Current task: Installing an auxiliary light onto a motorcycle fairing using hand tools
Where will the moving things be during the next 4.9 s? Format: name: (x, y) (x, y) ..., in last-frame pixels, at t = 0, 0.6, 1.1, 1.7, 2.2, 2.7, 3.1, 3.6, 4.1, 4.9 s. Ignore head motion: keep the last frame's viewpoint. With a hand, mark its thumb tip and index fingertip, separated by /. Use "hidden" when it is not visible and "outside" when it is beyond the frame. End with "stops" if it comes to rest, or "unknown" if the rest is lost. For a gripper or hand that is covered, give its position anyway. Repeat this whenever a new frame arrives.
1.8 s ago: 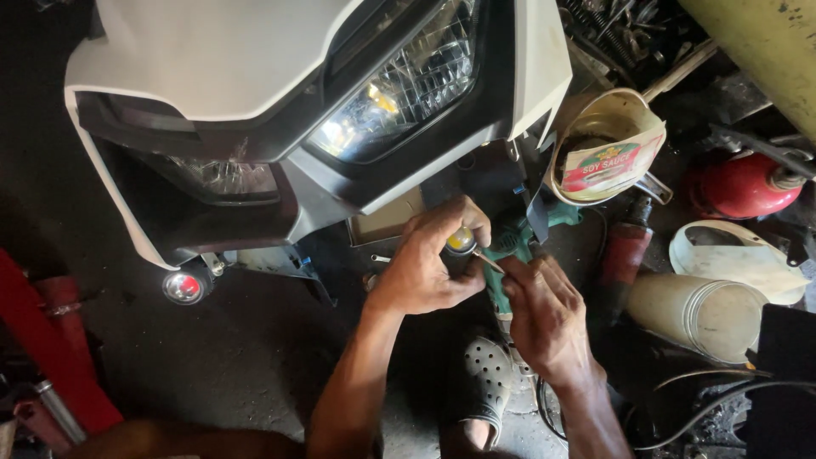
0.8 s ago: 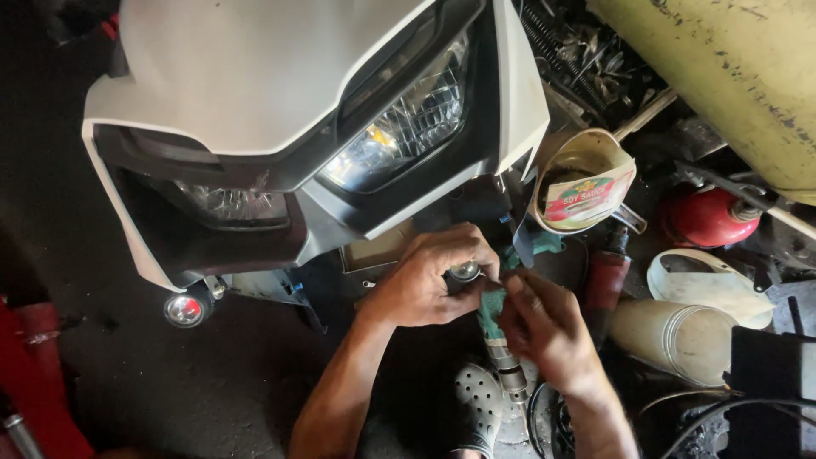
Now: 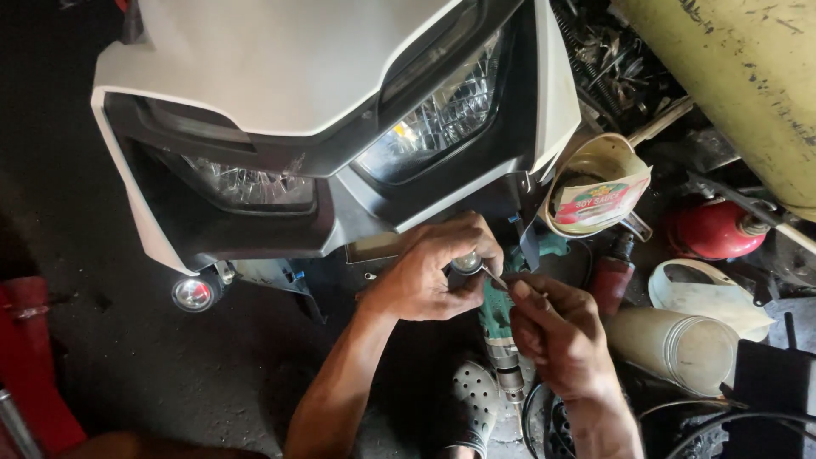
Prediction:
small black auxiliary light with cable: (465, 265) (465, 264) (473, 267) (472, 271) (481, 282) (485, 285) (486, 284) (476, 270) (499, 289) (497, 264)
silver L-shaped hex key: (498, 280) (498, 275) (505, 282) (508, 287) (518, 299) (532, 308) (528, 306) (526, 303) (530, 306) (549, 283)
left hand: (480, 277)/(495, 275) (485, 276)/(495, 268) (484, 279)/(499, 275) (485, 287)/(498, 279) (493, 293)/(510, 291) (496, 294)/(513, 292) (496, 294)/(514, 292) (488, 295)/(505, 279) (506, 304)/(516, 293) (494, 238)/(516, 240)
right hand: (516, 292)/(521, 307) (515, 288)/(511, 277) (520, 298)/(509, 282) (529, 316)/(529, 289) (548, 305)/(554, 336) (551, 322)/(550, 290) (556, 321)/(528, 341) (540, 339)/(543, 304) (555, 300)/(545, 336) (570, 280)/(540, 286)

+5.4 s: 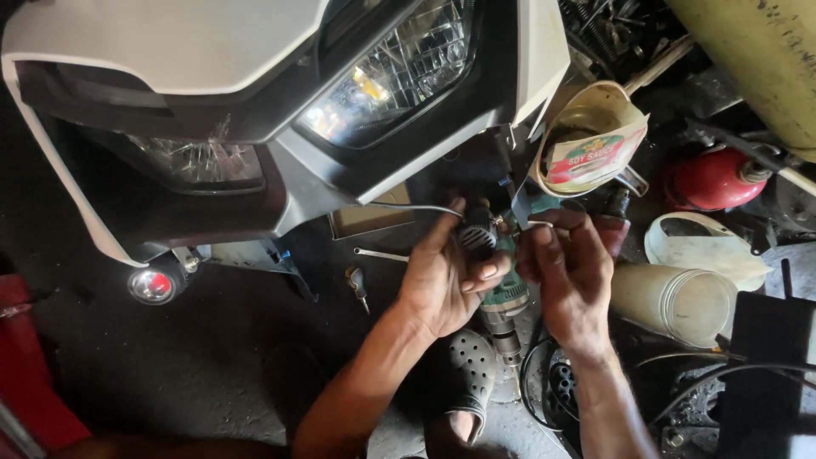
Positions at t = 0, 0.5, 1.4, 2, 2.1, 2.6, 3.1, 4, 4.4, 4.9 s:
small black auxiliary light with cable: (477, 233) (473, 239) (480, 248) (487, 264) (487, 263) (500, 260) (493, 244) (500, 251) (495, 244) (487, 233)
silver L-shaped hex key: (538, 224) (533, 234) (524, 246) (512, 260) (512, 259) (521, 295) (512, 242) hidden hidden (514, 235)
left hand: (458, 198)/(496, 218) (461, 214)/(501, 215) (476, 219)/(493, 216) (487, 228)/(501, 234) (485, 229)/(501, 234) (507, 247)/(523, 245) (515, 199)/(513, 219) (503, 221)/(519, 219) (537, 300)/(544, 290) (485, 194)/(502, 221)
right hand: (544, 231)/(532, 220) (548, 238)/(532, 231) (529, 244)/(526, 248) (520, 258)/(512, 251) (518, 255)/(511, 240) (527, 259)/(516, 282) (514, 253)/(511, 250) (502, 249)/(513, 279) (545, 219)/(541, 258) (529, 247)/(515, 228)

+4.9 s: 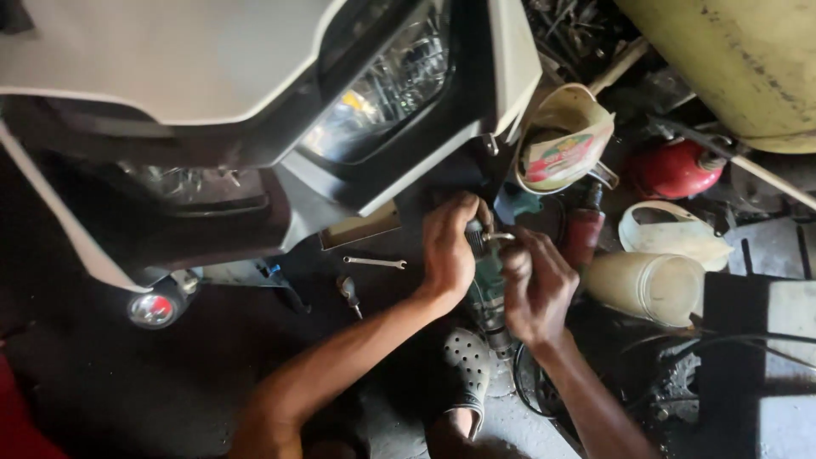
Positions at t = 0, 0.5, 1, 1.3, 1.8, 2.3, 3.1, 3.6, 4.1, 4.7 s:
small black auxiliary light with cable: (476, 237) (478, 238) (480, 238) (465, 235) (472, 238) (475, 245) (469, 231) (478, 255) (463, 236) (425, 203)
silver L-shaped hex key: (501, 237) (498, 262) (495, 282) (499, 265) (495, 251) (499, 251) (513, 259) (499, 280) (490, 246) (498, 242)
left hand: (471, 201)/(488, 225) (514, 255)/(510, 257) (469, 226)/(481, 249) (460, 206)/(491, 235) (471, 200)/(496, 237) (477, 211)/(500, 243) (465, 198)/(490, 229) (462, 238)/(483, 248) (443, 192)/(482, 232) (417, 160)/(434, 184)
right hand: (516, 248)/(501, 230) (497, 271)/(481, 299) (502, 248)/(499, 245) (516, 277)/(504, 262) (487, 305)/(492, 264) (511, 244)/(503, 263) (498, 261)/(485, 246) (504, 273)/(484, 284) (477, 264)/(478, 264) (463, 216)/(456, 215)

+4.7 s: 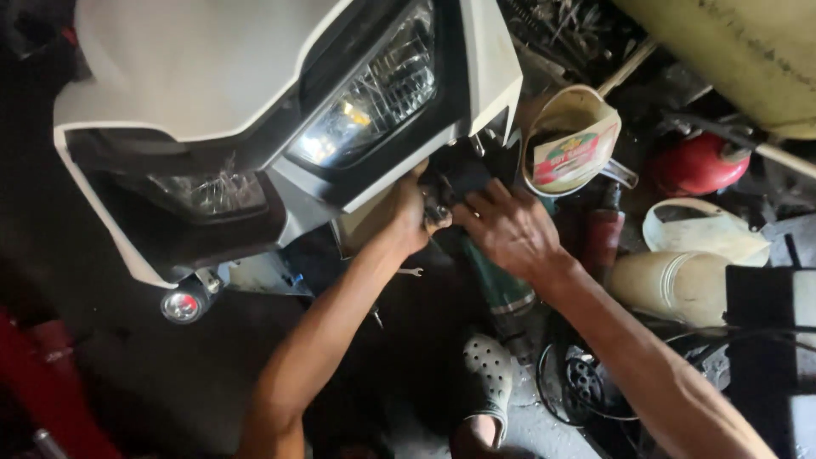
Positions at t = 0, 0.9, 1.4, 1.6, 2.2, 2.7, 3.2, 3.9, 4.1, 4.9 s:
small black auxiliary light with cable: (435, 208) (478, 220) (495, 206) (497, 207) (506, 245) (490, 226) (481, 232) (498, 226) stops
silver L-shaped hex key: (499, 238) (509, 230) (544, 232) (548, 234) (551, 252) (527, 238) (519, 238) (552, 251) (562, 249) (571, 253)
left hand: (426, 167)/(443, 189) (468, 164)/(501, 217) (474, 149)/(513, 200) (484, 148)/(518, 201) (486, 193)/(524, 244) (472, 172)/(512, 224) (471, 179)/(505, 226) (482, 172)/(517, 221) (484, 173)/(518, 220) (463, 173)/(512, 209)
right hand: (467, 216)/(461, 215) (514, 228)/(532, 203) (546, 258)/(530, 255) (533, 263)/(549, 234) (555, 259)/(560, 252) (536, 257)/(545, 246) (499, 249)/(511, 225) (526, 239)/(532, 231) (532, 239)/(538, 234) (551, 246)/(545, 249)

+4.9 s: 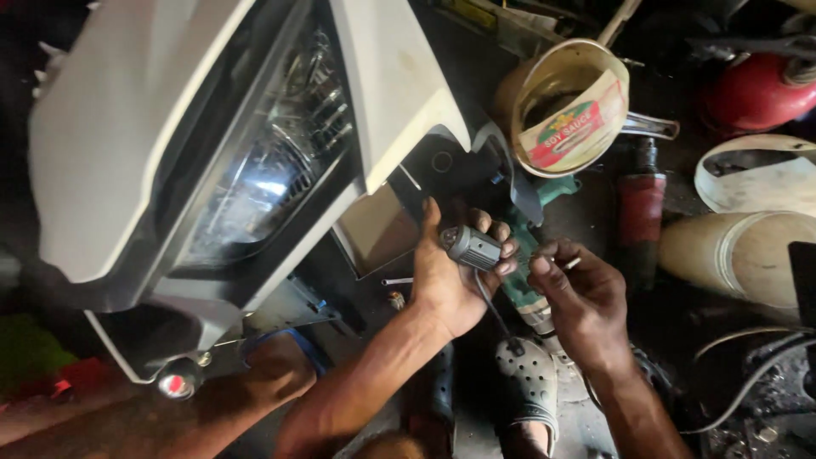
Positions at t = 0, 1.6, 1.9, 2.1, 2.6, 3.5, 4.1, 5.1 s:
small black auxiliary light with cable: (471, 247) hidden (489, 303) (448, 248) (460, 258) (489, 262) (489, 256) (457, 276)
silver L-shaped hex key: (567, 264) (550, 268) (574, 259) (552, 274) (514, 280) (563, 304) (511, 306) (546, 296)
left hand: (426, 197)/(484, 229) (522, 331)/(526, 311) (448, 224)/(507, 299) (414, 192)/(460, 231) (436, 199)/(478, 243) (461, 204)/(500, 247) (460, 205)/(502, 239) (422, 232)/(472, 259)
right hand: (540, 260)/(537, 261) (523, 271)/(522, 280) (547, 273)/(549, 261) (527, 268)/(522, 269) (479, 272)/(482, 261) (536, 277)/(551, 261) (490, 280)/(490, 272) (515, 270)/(514, 269)

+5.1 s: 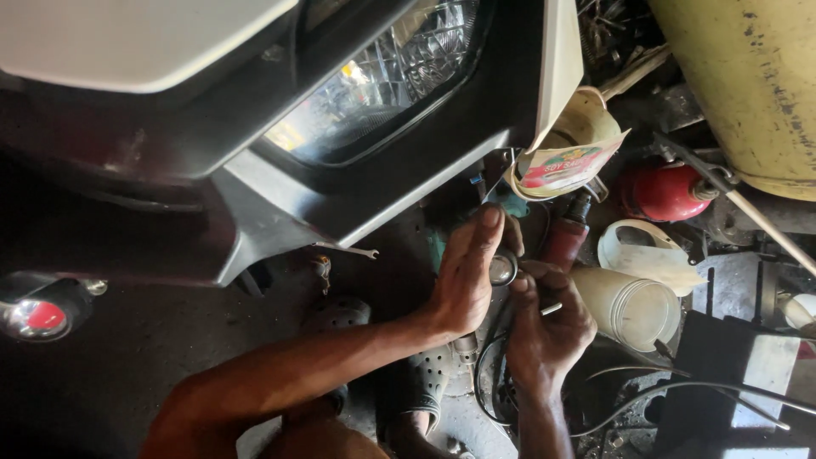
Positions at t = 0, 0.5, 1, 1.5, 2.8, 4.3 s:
small black auxiliary light with cable: (501, 269) (506, 275) (476, 239) (479, 241) (469, 246) (459, 242)
silver L-shaped hex key: (548, 309) (540, 309) (545, 258) (505, 271) (499, 284) (474, 285)
left hand: (490, 212)/(512, 255) (498, 219)/(518, 264) (464, 179)/(495, 229) (480, 178)/(500, 230) (457, 196)/(484, 247) (448, 195)/(476, 239)
right hand: (523, 276)/(522, 274) (536, 274)/(519, 283) (553, 284)/(541, 254) (529, 273)/(508, 264) (513, 290)/(488, 264) (489, 251)/(477, 273)

